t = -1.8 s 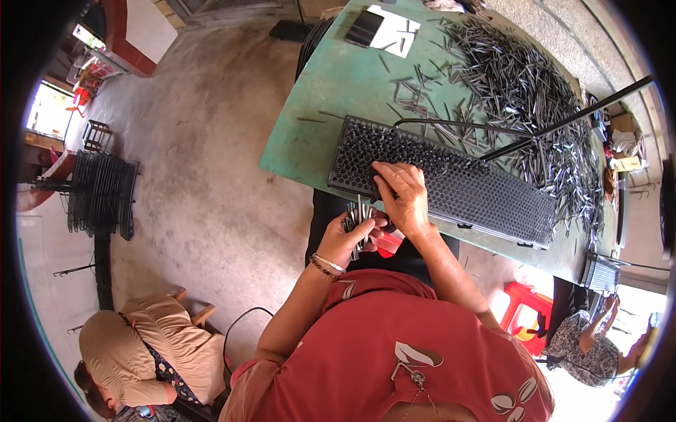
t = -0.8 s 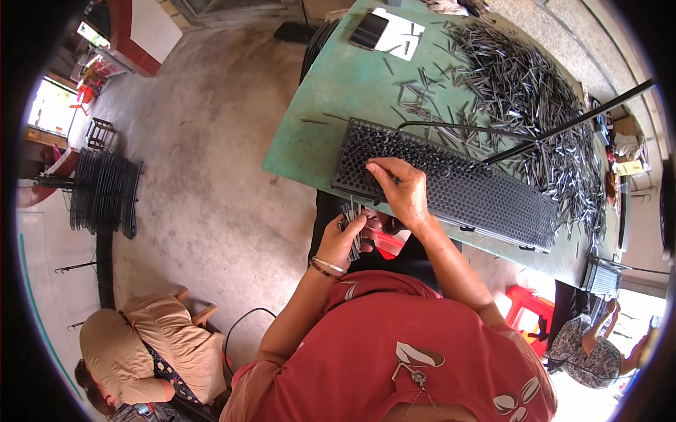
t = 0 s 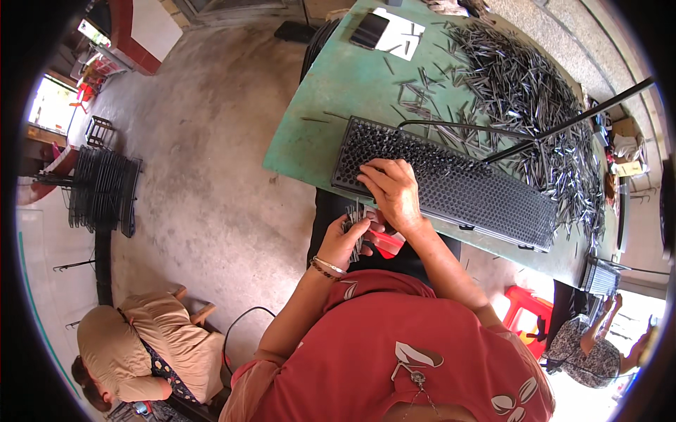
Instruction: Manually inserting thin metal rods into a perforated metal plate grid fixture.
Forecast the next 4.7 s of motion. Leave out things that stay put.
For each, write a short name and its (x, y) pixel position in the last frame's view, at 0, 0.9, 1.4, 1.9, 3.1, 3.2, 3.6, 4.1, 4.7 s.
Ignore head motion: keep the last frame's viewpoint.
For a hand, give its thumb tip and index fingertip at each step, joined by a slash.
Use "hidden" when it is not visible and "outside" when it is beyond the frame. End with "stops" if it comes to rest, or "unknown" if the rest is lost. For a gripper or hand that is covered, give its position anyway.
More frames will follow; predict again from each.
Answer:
bundle of thin metal rods: (355, 222) (363, 223) (361, 220) (361, 223) (373, 222) stops
thin metal rod: hidden hidden hidden hidden hidden (385, 220) (403, 176) hidden hidden
left hand: (367, 219)/(373, 217) (375, 219)/(385, 215) (372, 215)/(379, 209) (372, 216)/(380, 214) (389, 228)/(395, 225) (395, 230)/(401, 228) (396, 221)/(404, 218) (391, 220)/(399, 218) (390, 219)/(396, 220)
right hand: (366, 181)/(367, 170) (382, 205)/(380, 200) (387, 202)/(384, 194) (386, 184)/(384, 175) (391, 206)/(389, 196) (393, 212)/(390, 205) (415, 173)/(414, 165) (400, 182)/(401, 172) (396, 197)/(397, 190)

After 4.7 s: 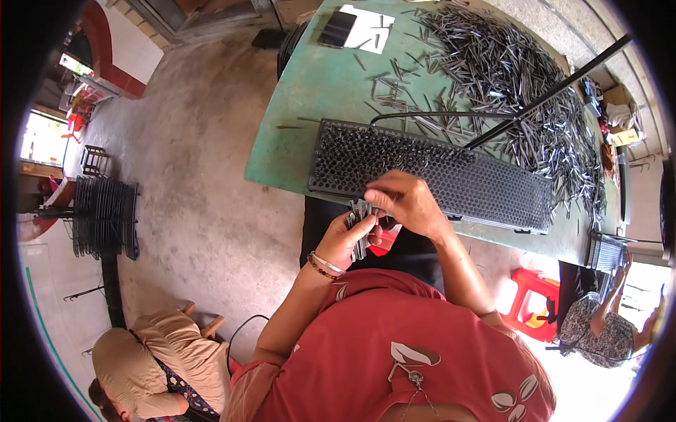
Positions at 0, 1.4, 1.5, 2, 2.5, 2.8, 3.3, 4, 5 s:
right hand: (373, 196)/(374, 188) (388, 171)/(387, 163) (387, 172)/(386, 163) (386, 175)/(385, 166) (384, 177)/(382, 166) (383, 176)/(381, 164) (392, 170)/(392, 158) (379, 175)/(378, 164) (388, 173)/(389, 161)

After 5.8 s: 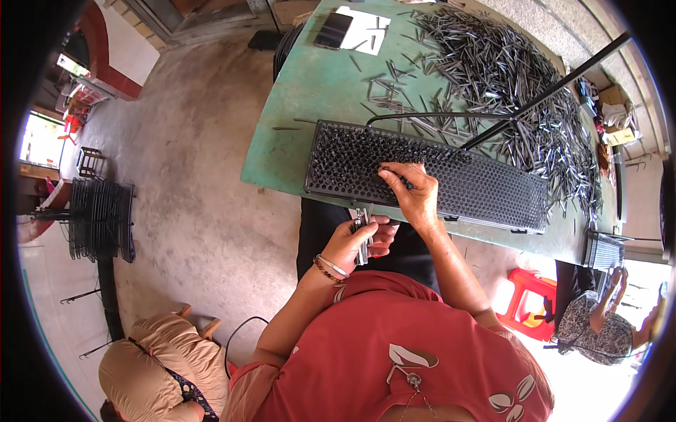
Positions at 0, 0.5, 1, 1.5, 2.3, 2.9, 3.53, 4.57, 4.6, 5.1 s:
left hand: (374, 223)/(386, 221) (374, 225)/(386, 221) (375, 222)/(387, 219) (372, 222)/(383, 219) (367, 222)/(380, 216) (367, 230)/(381, 218) (370, 231)/(383, 219) (371, 235)/(385, 222) stops
right hand: (383, 177)/(385, 167) (379, 183)/(379, 170) (384, 182)/(383, 172) (375, 201)/(379, 191) (364, 175)/(365, 164) (360, 184)/(359, 173) (360, 183)/(358, 172) (368, 189)/(366, 177) (368, 189)/(366, 177) (368, 212)/(369, 205)

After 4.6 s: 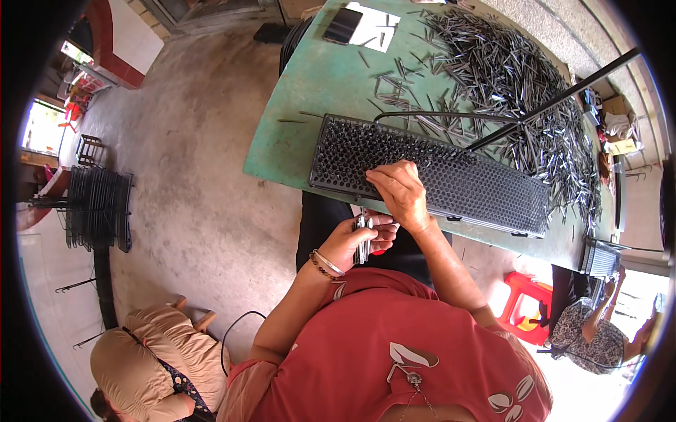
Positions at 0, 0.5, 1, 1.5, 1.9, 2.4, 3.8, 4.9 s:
bundle of thin metal rods: (362, 236) (364, 236) (366, 237) (354, 240) (357, 233) (362, 240) (360, 236) (381, 237)
left hand: (374, 232)/(388, 220) (377, 235)/(392, 227) (378, 226)/(392, 218) (357, 233)/(368, 219) (365, 230)/(374, 215) (368, 232)/(378, 217) (364, 222)/(375, 215) (390, 229)/(394, 208)
right hand: (373, 186)/(372, 173) (374, 209)/(374, 202) (390, 170)/(390, 162) (378, 180)/(380, 171) (377, 184)/(380, 173) (373, 217)/(373, 219) (370, 187)/(373, 176) (396, 216)/(394, 221)

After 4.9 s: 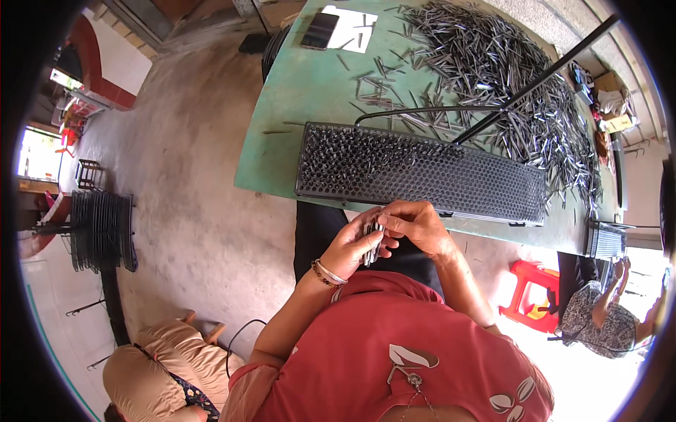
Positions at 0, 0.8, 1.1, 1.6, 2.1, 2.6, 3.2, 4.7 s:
bundle of thin metal rods: (372, 239) (376, 232) (375, 233) (375, 226) (384, 230) (378, 237) (378, 232) (382, 236)
thin metal rod: hidden hidden hidden (386, 212) (397, 175) hidden hidden hidden
left hand: (379, 231)/(383, 209) (382, 222)/(390, 216) (383, 230)/(390, 224) (387, 226)/(391, 212) (389, 222)/(396, 210) (386, 225)/(394, 217) (390, 226)/(395, 212) (389, 228)/(397, 218)
right hand: (384, 218)/(382, 222) (391, 164)/(395, 152) (388, 169)/(392, 157) (396, 198)/(399, 188) (405, 168)/(407, 159) (388, 173)/(389, 161) (392, 195)/(395, 189) (398, 171)/(400, 158)

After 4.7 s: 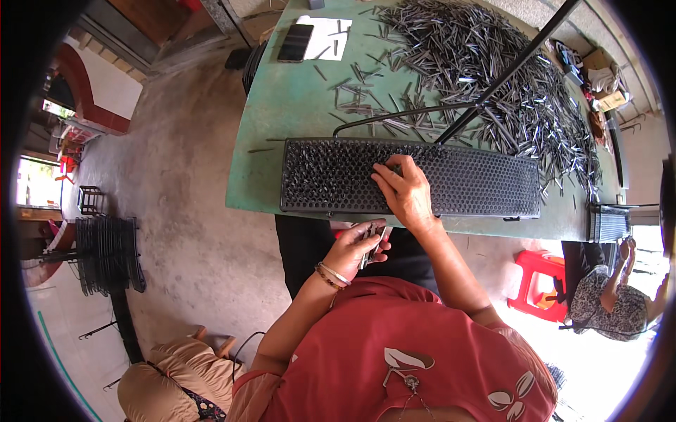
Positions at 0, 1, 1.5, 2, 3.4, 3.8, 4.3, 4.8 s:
bundle of thin metal rods: (371, 245) (368, 238) (381, 243) (382, 243) (390, 236) (392, 244) (385, 222) (382, 225)
left hand: (376, 236)/(385, 225) (377, 233)/(381, 217) (386, 232)/(399, 224) (388, 234)/(398, 222) (401, 228)/(403, 208) (400, 236)/(410, 220) (394, 224)/(388, 187) (393, 230)/(376, 186)
right hand: (380, 179)/(380, 166) (414, 194)/(410, 189) (409, 158)/(410, 148) (408, 160)/(409, 150) (424, 178)/(423, 174) (424, 158)/(429, 146) (422, 173)/(425, 165) (394, 224)/(397, 209)

